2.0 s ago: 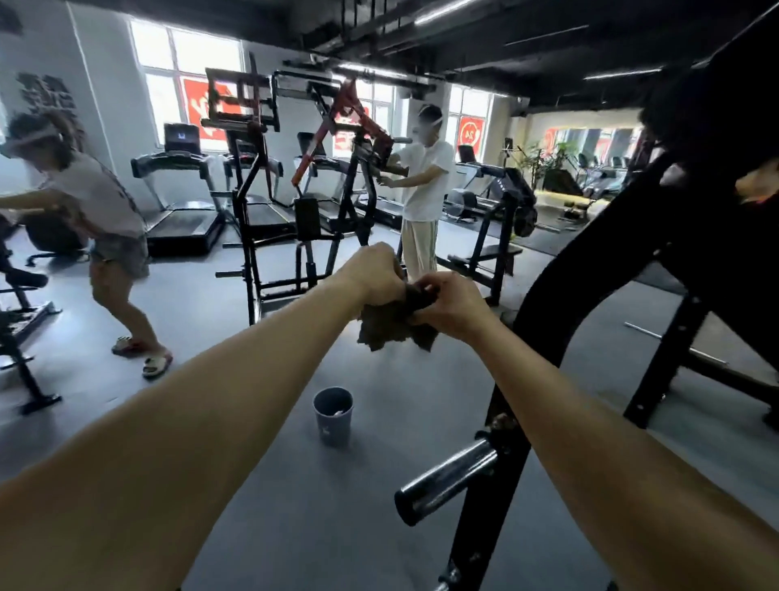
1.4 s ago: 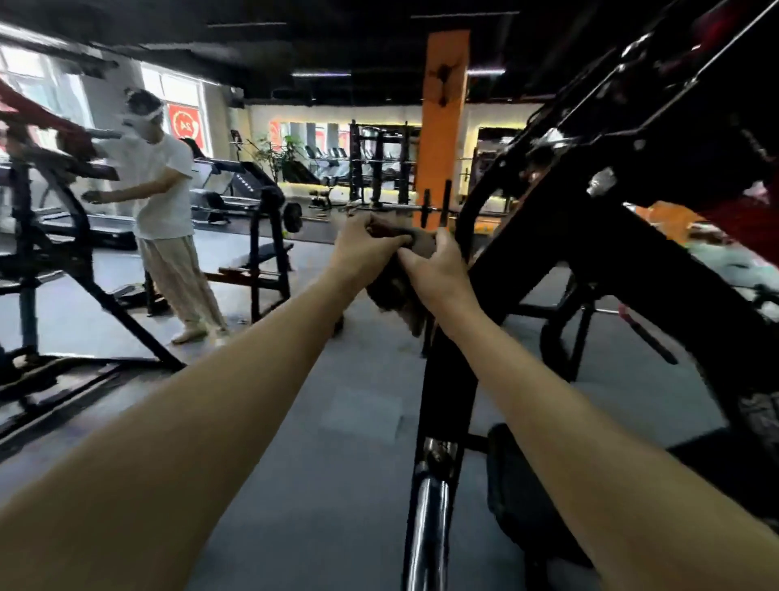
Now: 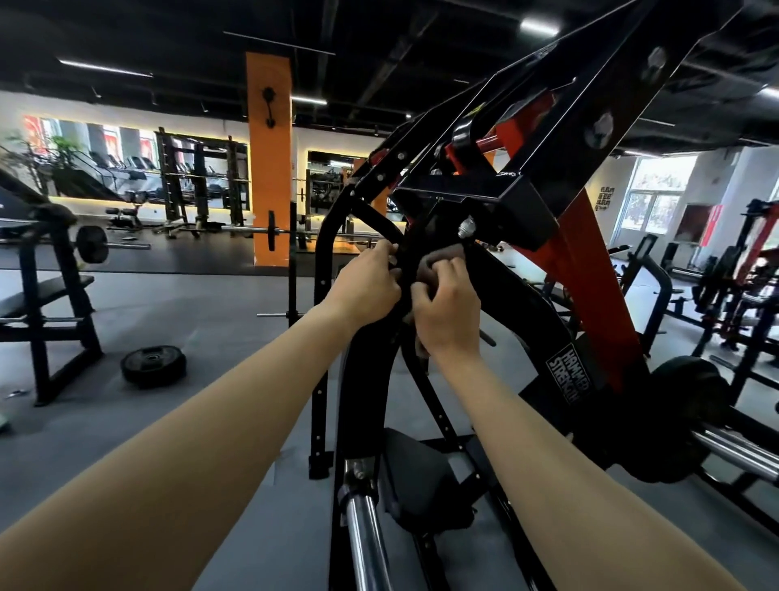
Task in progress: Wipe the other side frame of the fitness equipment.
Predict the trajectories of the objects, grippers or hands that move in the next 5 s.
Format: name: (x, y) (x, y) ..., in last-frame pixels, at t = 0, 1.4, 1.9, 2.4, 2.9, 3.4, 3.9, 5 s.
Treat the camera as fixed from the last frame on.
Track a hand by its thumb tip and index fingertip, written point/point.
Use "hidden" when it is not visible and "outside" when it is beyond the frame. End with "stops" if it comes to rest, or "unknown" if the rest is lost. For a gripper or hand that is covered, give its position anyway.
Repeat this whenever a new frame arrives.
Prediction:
gray-brown cleaning cloth: (436, 263) (427, 228) (472, 249) (467, 240) (446, 180) (432, 183) (421, 183) (423, 183)
left hand: (396, 275)/(398, 254) (404, 283)/(401, 249) (424, 269)/(407, 244) (426, 248)/(422, 221) (433, 241)/(410, 227) (427, 242)/(417, 224) (420, 250)/(419, 224) (399, 212)/(409, 207)
right hand: (423, 283)/(425, 282) (422, 255)/(421, 225) (476, 267)/(482, 240) (467, 261)/(476, 233) (435, 216)/(442, 197) (426, 217)/(424, 209) (414, 206)/(416, 204) (414, 220)/(416, 220)

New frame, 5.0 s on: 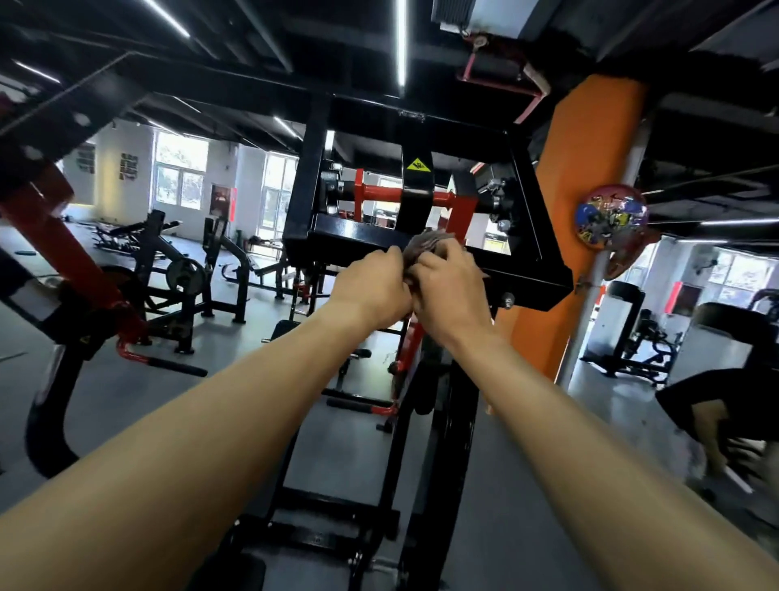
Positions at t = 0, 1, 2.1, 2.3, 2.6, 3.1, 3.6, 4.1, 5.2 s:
gray-brown cleaning cloth: (425, 247) (445, 241) (437, 183) (439, 170) (447, 182) (444, 180) (443, 188) (479, 200) (476, 225)
left hand: (400, 281)/(396, 271) (403, 260)/(402, 240) (426, 200)/(422, 177) (424, 199)/(420, 172) (424, 206)/(417, 182) (432, 193)/(424, 180) (435, 192)/(425, 180) (455, 194)/(464, 161) (458, 205)/(465, 170)
right hand: (416, 289)/(413, 287) (441, 267)/(438, 253) (434, 197)/(417, 179) (436, 190)/(424, 175) (459, 184)/(443, 176) (444, 199)/(437, 192) (446, 195)/(434, 199) (498, 206)/(480, 203) (490, 226)/(488, 232)

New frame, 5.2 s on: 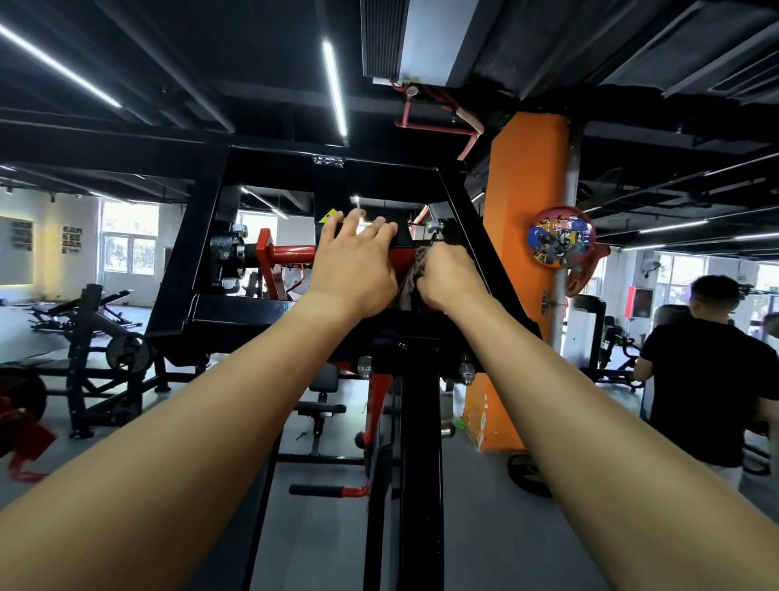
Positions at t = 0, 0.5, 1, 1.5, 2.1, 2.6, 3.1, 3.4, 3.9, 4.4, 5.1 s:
gray-brown cleaning cloth: (415, 278) (408, 256) (408, 257) (412, 257) (410, 254) (423, 252) (424, 237) (362, 237) (250, 225) (228, 235) (223, 222)
left hand: (388, 258)/(391, 215) (396, 258)/(389, 223) (388, 263)/(389, 219) (390, 266)/(390, 217) (386, 266)/(390, 216) (388, 267)/(389, 220) (388, 267)/(388, 222) (341, 247)/(351, 220) (206, 262)/(195, 225) (202, 262)/(188, 221) (202, 263)/(196, 227)
right hand: (432, 277)/(430, 285) (429, 243)/(413, 240) (434, 247)/(418, 236) (432, 254)/(421, 245) (434, 252)/(427, 244) (457, 259)/(447, 248) (437, 259)/(426, 251) (376, 200)/(353, 190) (249, 260)/(231, 231) (245, 260)/(217, 224) (238, 231)/(218, 223)

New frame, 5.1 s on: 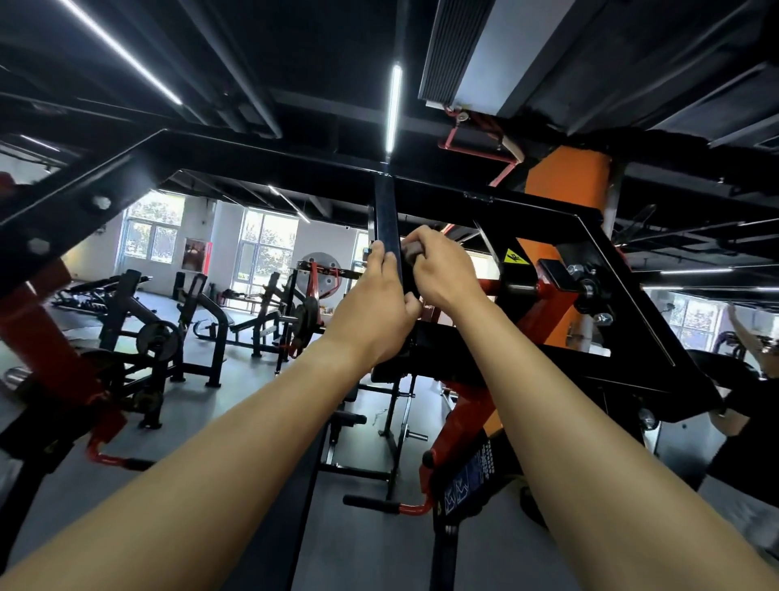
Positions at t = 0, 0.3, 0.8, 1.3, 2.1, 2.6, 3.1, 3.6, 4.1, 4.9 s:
gray-brown cleaning cloth: (413, 252) (420, 262) (434, 295) (430, 285) (409, 260) (408, 261) (441, 286) (447, 295) (438, 283) (363, 233)
left hand: (409, 291)/(395, 256) (409, 292)/(392, 256) (408, 295)/(390, 258) (408, 293)/(388, 256) (409, 297)/(395, 261) (404, 299)/(391, 265) (407, 294)/(391, 266) (408, 293)/(392, 265) (409, 292)/(390, 260) (332, 294)/(335, 283)
right hand: (428, 262)/(406, 252) (440, 273)/(409, 256) (440, 297)/(431, 290) (437, 294)/(429, 287) (421, 263)/(399, 248) (425, 273)/(402, 242) (466, 289)/(445, 267) (477, 290)/(452, 261) (463, 294)/(436, 252) (368, 274)/(366, 274)

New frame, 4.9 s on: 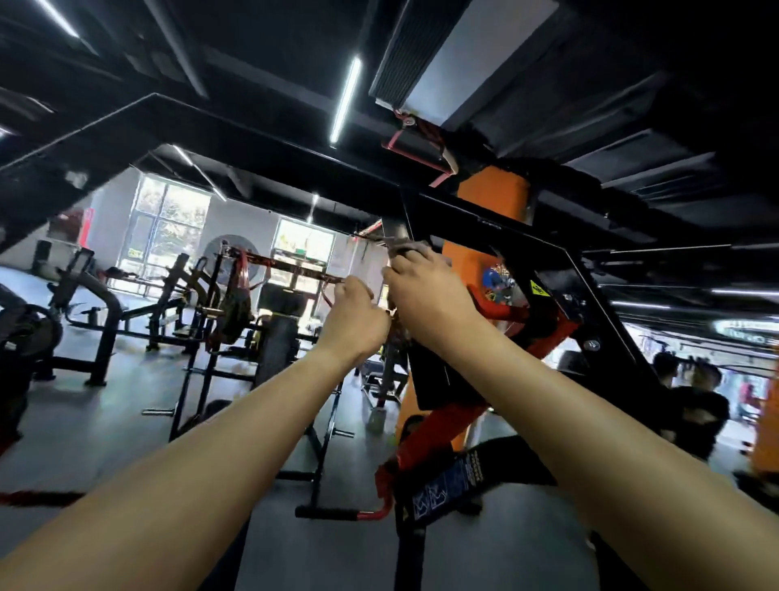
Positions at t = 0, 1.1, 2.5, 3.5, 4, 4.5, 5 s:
gray-brown cleaning cloth: (403, 252) (397, 296) (387, 339) (495, 383) (468, 422) (466, 437) (469, 320)
left hand: (369, 314)/(368, 301) (383, 326)/(380, 304) (367, 355)/(365, 336) (456, 337)/(447, 368) (457, 340)/(442, 374) (455, 337)/(415, 359) (453, 329)/(408, 345)
right hand: (406, 295)/(400, 294) (434, 324)/(396, 315) (413, 351)/(388, 348) (492, 374)/(501, 384) (481, 403)/(482, 401) (480, 401)/(480, 401) (470, 322)/(469, 321)

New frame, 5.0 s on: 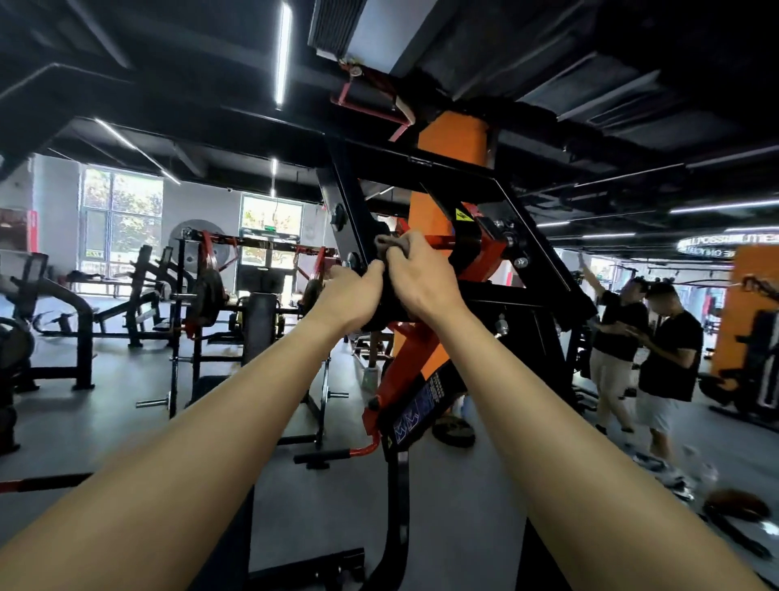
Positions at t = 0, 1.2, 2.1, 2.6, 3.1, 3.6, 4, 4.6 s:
gray-brown cleaning cloth: (389, 246) (397, 264) (438, 293) (462, 323) (496, 331) (492, 326) (495, 321) (501, 330)
left hand: (377, 256)/(349, 281) (363, 273)/(355, 272) (374, 266)/(342, 272) (405, 292)/(394, 275) (463, 305)/(467, 285) (457, 326)/(472, 289) (462, 331)/(469, 295) (467, 328)/(467, 300)
right hand: (389, 246)/(392, 248) (398, 228)/(395, 244) (447, 306)/(442, 280) (484, 346)/(474, 301) (510, 329)/(522, 325) (512, 327)/(524, 333) (499, 333)/(517, 322) (519, 324)/(508, 336)

